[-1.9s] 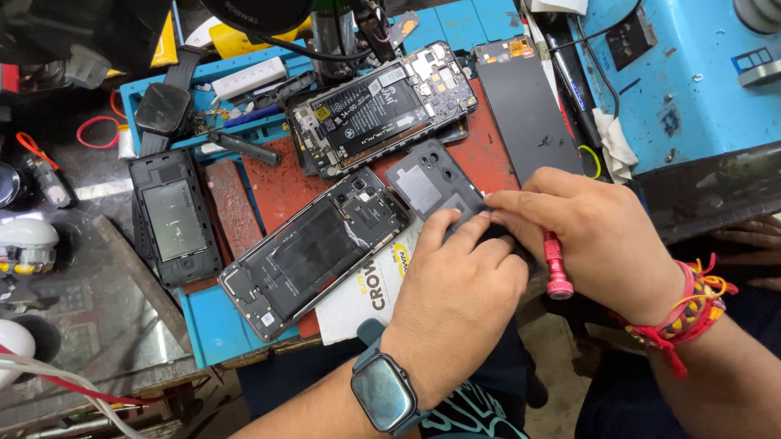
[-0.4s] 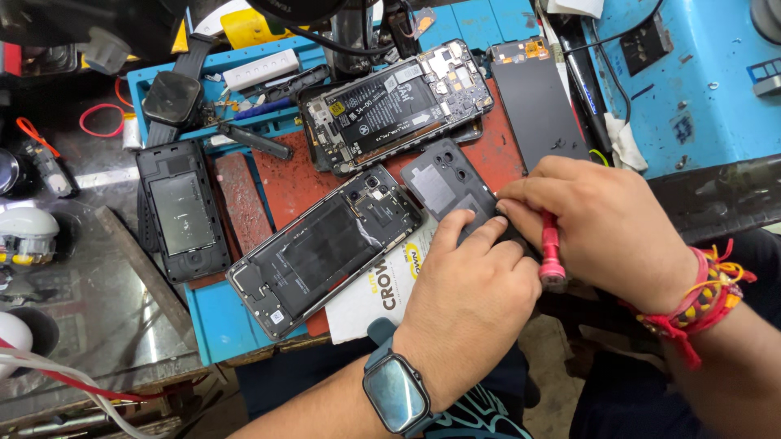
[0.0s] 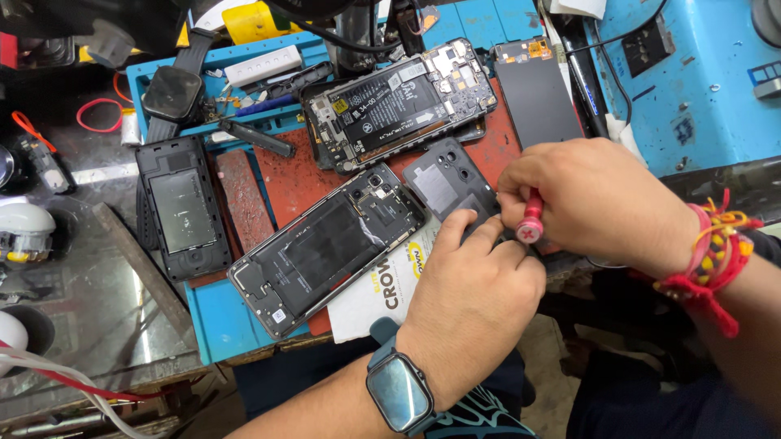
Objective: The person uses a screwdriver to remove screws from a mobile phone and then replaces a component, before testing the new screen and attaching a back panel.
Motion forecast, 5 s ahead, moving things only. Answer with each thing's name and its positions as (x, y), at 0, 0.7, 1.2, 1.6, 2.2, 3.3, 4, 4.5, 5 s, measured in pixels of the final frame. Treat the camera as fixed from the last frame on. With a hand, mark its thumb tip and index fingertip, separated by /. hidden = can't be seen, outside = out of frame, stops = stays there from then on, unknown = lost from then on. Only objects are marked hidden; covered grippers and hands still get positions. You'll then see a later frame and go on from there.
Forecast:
red precision screwdriver: (533, 213) (567, 202) (638, 201) (607, 248) (591, 240) (596, 232) (584, 232) (575, 220) (527, 214)
left hand: (522, 280)/(519, 278) (521, 280)/(515, 283) (524, 283)/(520, 284) (540, 288)/(533, 285) (531, 287)/(525, 290) (530, 287)/(523, 290) (535, 291)/(530, 293) (530, 291)/(526, 292) (527, 291)/(519, 297)
right hand: (520, 225)/(521, 207) (522, 202)/(525, 193) (578, 169)/(566, 188) (536, 230)/(558, 229) (525, 219)/(545, 221) (530, 219)/(546, 215) (522, 213)/(537, 212) (533, 199)/(530, 183) (504, 207)/(512, 195)

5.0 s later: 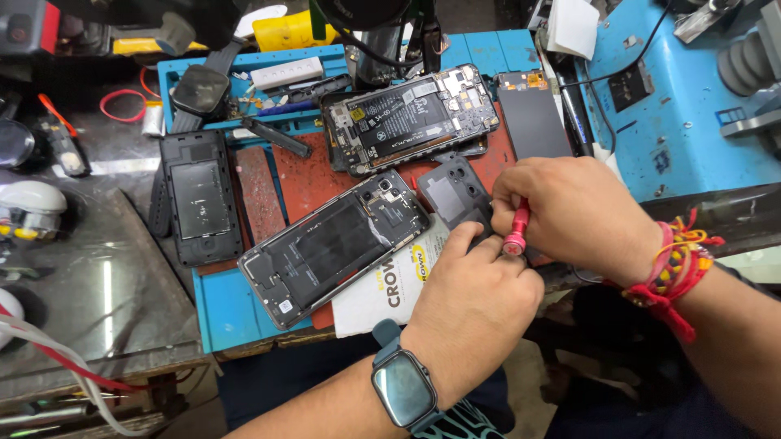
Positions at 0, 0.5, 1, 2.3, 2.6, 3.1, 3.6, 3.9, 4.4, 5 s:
red precision screwdriver: (520, 222) (629, 195) (534, 240) (572, 242) (561, 237) (572, 245) (580, 213) (521, 214) (509, 210) (658, 190)
right hand: (500, 214)/(507, 204) (567, 173)/(559, 188) (497, 215)/(503, 206) (514, 222)/(534, 220) (512, 222)/(525, 216) (516, 224)/(534, 224) (545, 186)/(525, 184) (499, 210)/(502, 202) (489, 216)/(504, 203) (595, 155)/(579, 187)

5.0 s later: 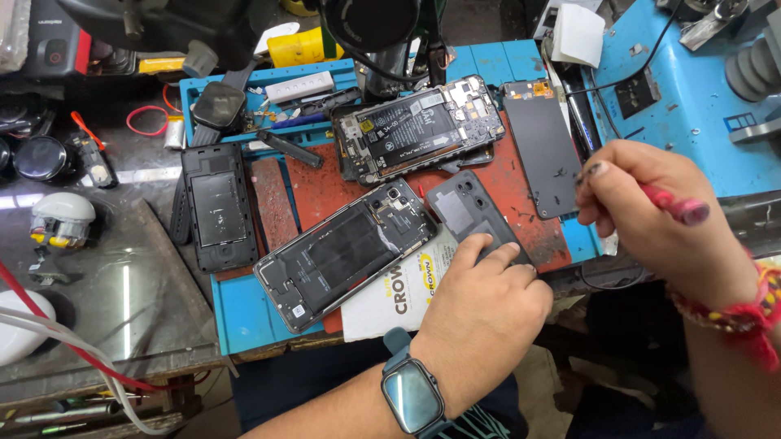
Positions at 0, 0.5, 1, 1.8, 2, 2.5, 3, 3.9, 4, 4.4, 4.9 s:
red precision screwdriver: (653, 195) (709, 285) (624, 281) (598, 246) (587, 230) (543, 227) (578, 230) (679, 252) (663, 246) (599, 207) (651, 212)
phone back panel, iridescent blue with grey inside: (486, 233) (494, 247) (496, 254) (507, 279) (507, 323) (458, 378) (456, 382) (477, 393) (478, 395) (467, 399) (477, 399)
left hand: (529, 305)/(523, 308) (540, 309)/(543, 300) (532, 310)/(543, 297) (536, 336)/(547, 318) (533, 384)/(543, 371) (446, 403)/(463, 391) (450, 416)/(466, 397) (466, 424)/(478, 396) (466, 424)/(477, 396) (462, 428)/(476, 407) (477, 427)/(483, 401)
right hand: (591, 164)/(578, 195) (642, 256)/(623, 262) (576, 252)/(569, 239) (574, 221)/(566, 197) (571, 216)/(556, 186) (543, 215)/(539, 202) (543, 215)/(548, 205) (630, 229)/(621, 226) (630, 224)/(621, 217) (575, 184)/(567, 174) (623, 189)/(619, 200)

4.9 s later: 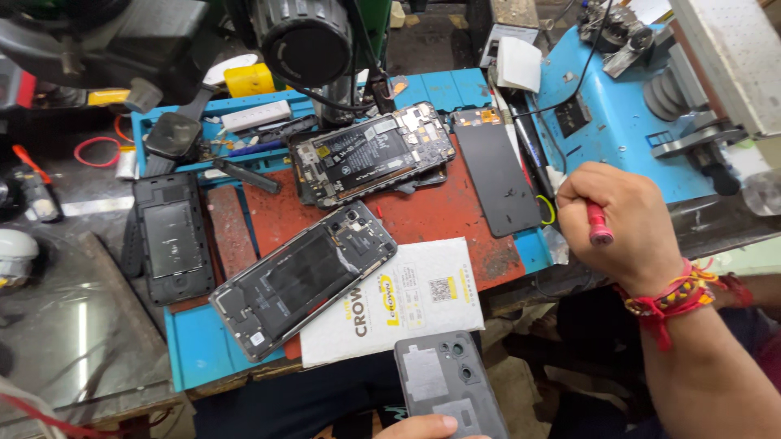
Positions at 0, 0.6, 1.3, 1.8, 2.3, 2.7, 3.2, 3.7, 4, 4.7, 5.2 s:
red precision screwdriver: (596, 217) (566, 218) (586, 208) (571, 204) (596, 368) (510, 430) (569, 373) (548, 240) (545, 221) (561, 223) (581, 208)
left hand: outside/(460, 416) outside/(461, 423) outside/(464, 432) outside outside/(460, 438) (455, 427)/(442, 411) (405, 419)/outside (444, 434)/(428, 423) (449, 435)/(447, 399) outside/(445, 415) (425, 427)/(433, 419)
right hand: (569, 197)/(567, 207) (552, 197)/(544, 187) (550, 188)/(552, 182) (563, 185)/(555, 172) (528, 331)/(516, 317) (457, 418)/(459, 394) (500, 336)/(491, 313) (516, 214)/(521, 206) (511, 202)/(518, 194) (538, 198)/(536, 187) (560, 176)/(577, 198)

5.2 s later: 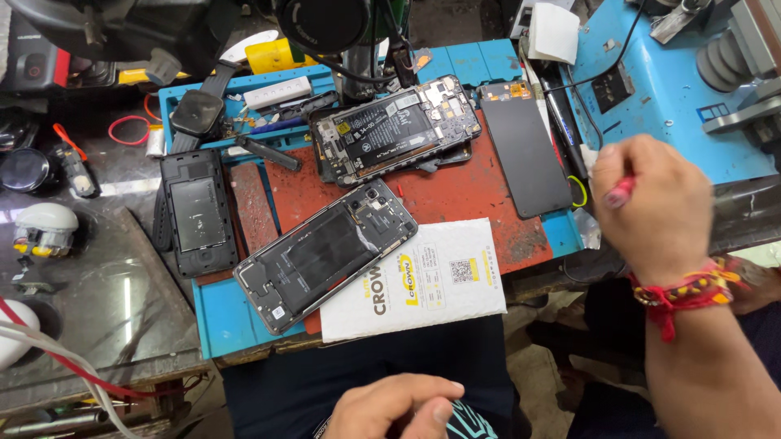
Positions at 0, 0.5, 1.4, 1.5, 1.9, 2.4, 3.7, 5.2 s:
red precision screwdriver: (624, 188) (680, 216) (609, 367) (605, 361) (566, 360) (566, 313) (649, 284) (550, 235)
phone back panel, iridescent blue with grey inside: hidden (407, 418) (473, 407) (488, 396) (462, 393) (469, 346) (564, 271) (544, 152)
opened black phone body with covered battery: (325, 256) (325, 256) (325, 256) (325, 256) (325, 255) (340, 266) (391, 253) (393, 246)
left hand: (443, 403)/(450, 395) (385, 391)/(435, 382) (401, 400)/(368, 347) (330, 368)/(271, 322) (357, 298)/(295, 206) (358, 312)/(336, 230) (410, 322)/(403, 247) (459, 288)/(428, 214)
right hand: (601, 152)/(619, 176) (641, 198)/(628, 225) (551, 384)/(535, 366) (550, 375)/(537, 361) (524, 375)/(507, 364) (535, 321)/(507, 325) (627, 277)/(590, 269) (496, 220)/(512, 217)

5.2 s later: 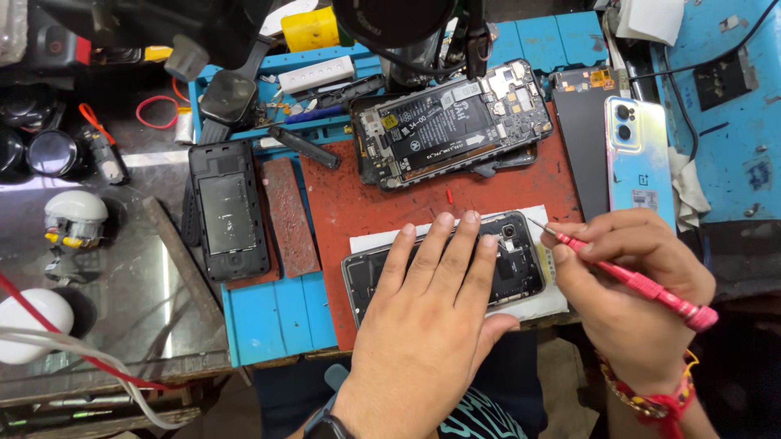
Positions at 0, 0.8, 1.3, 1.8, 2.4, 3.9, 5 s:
red precision screwdriver: (632, 279) (602, 279) (608, 282) (613, 285) (619, 280) (611, 285) (614, 285)
left hand: (513, 327)/(487, 239) (506, 324)/(476, 224) stops
right hand: (563, 248)/(586, 251) (537, 244)/(561, 250) (540, 246)/(565, 257) stops

